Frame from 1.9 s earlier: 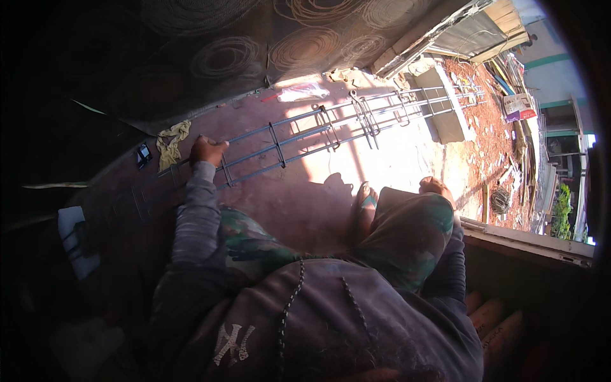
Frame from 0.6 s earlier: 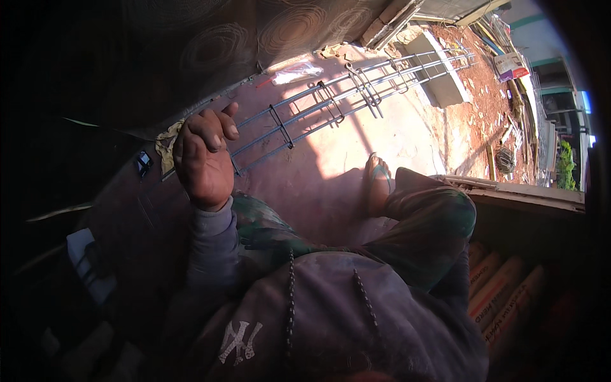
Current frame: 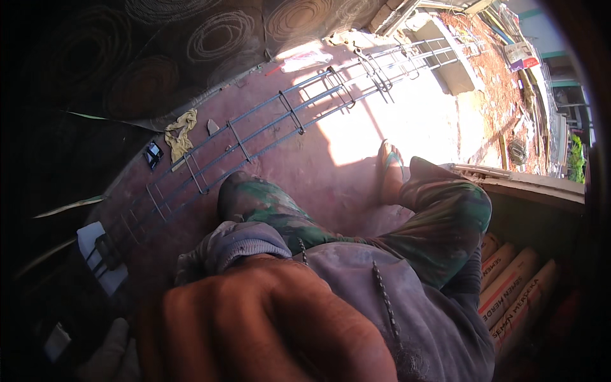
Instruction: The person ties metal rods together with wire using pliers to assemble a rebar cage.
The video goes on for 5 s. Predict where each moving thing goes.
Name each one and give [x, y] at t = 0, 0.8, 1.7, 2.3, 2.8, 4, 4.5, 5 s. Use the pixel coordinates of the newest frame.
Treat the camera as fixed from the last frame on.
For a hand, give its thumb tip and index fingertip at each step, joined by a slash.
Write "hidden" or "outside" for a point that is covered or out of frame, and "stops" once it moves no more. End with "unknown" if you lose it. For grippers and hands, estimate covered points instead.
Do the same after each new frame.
thin tie wire: hidden hidden hidden [314, 140] [318, 127] [312, 135] [309, 140] [307, 143]
left hand: outside outside [285, 150]/[274, 145] [288, 140]/[276, 132] [293, 133]/[282, 127] [296, 129]/[289, 126] [295, 130]/[289, 127] [296, 125]/[290, 127]
right hand: [359, 159]/[358, 158] [369, 160]/[367, 157] [456, 157]/[453, 151] [330, 150]/[322, 151] [334, 138]/[326, 139] [324, 145]/[320, 149] [323, 149]/[318, 153] [326, 168]/[319, 164]

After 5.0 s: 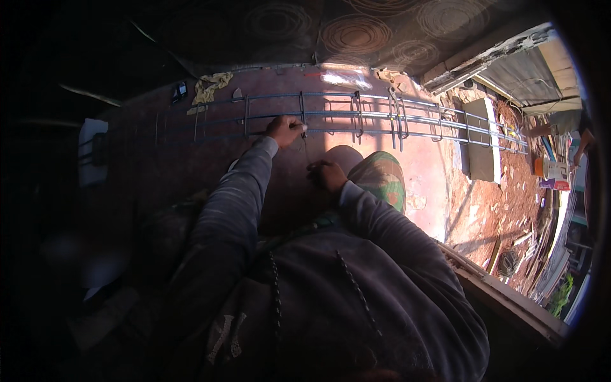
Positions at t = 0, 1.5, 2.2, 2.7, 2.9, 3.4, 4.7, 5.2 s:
thin tie wire: [306, 149] [306, 140] [309, 133] [309, 130] [310, 128] [307, 129] [309, 137] [308, 134]
right hand: [312, 180]/[308, 173] [307, 151]/[305, 150] [311, 137]/[312, 137] [313, 127]/[316, 126] [314, 127]/[318, 126] [311, 126]/[315, 123] [321, 149]/[312, 143] [315, 139]/[315, 137]

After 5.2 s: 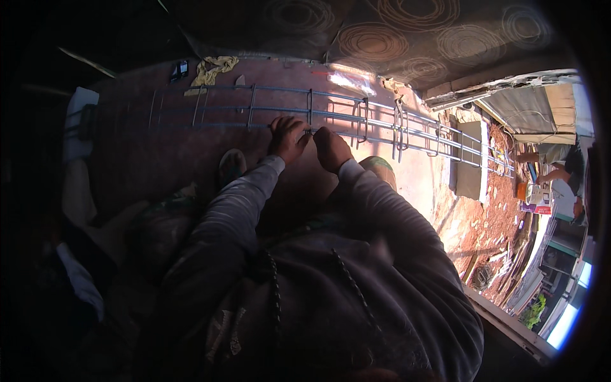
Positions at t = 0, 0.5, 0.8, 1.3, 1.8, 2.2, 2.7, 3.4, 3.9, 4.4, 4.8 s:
metal tying pliers: [397, 127] [397, 127] [397, 127] [397, 127] [406, 124] [344, 132] [334, 133] [328, 140] [332, 137] [328, 147] [334, 137]
left hand: [308, 137]/[307, 128] [309, 135]/[307, 131] [310, 133]/[307, 129] [309, 128]/[306, 126] [317, 117]/[312, 123] stops
right hand: [318, 139]/[318, 137] [321, 124]/[319, 119] [319, 134]/[324, 134] [370, 127]/[376, 129] [405, 142]/[412, 137] [369, 157]/[359, 147] [361, 144]/[357, 138] [340, 153]/[361, 167] [347, 154]/[362, 151] [344, 152]/[343, 179] [350, 153]/[367, 152]

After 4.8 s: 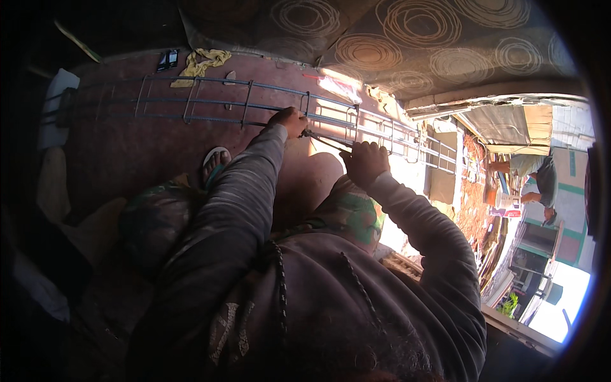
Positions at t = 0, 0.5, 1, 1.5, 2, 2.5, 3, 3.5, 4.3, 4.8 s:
metal tying pliers: [327, 140] [324, 145] [324, 146] [322, 148] [322, 158] [330, 129] [366, 127] [380, 128] stops
thin tie wire: [304, 131] [304, 132] [300, 132] [299, 132] [298, 130] [329, 102] [328, 98] [350, 105] [360, 104] [360, 107]
left hand: [309, 120]/[301, 125] [309, 119]/[299, 126] [308, 119]/[299, 122] [308, 120]/[299, 124] [306, 117]/[297, 120] [331, 107]/[322, 110] [323, 100]/[321, 98] [341, 98]/[340, 97] [365, 100]/[364, 94] [367, 92]/[362, 98]
right hand: [341, 157]/[356, 157] [335, 160]/[351, 163] [334, 164]/[344, 156] [328, 165]/[333, 177] [333, 166]/[318, 168] [322, 155]/[317, 151] [357, 137]/[362, 134] [360, 120]/[358, 119] [357, 109]/[352, 109] [365, 118]/[356, 118]

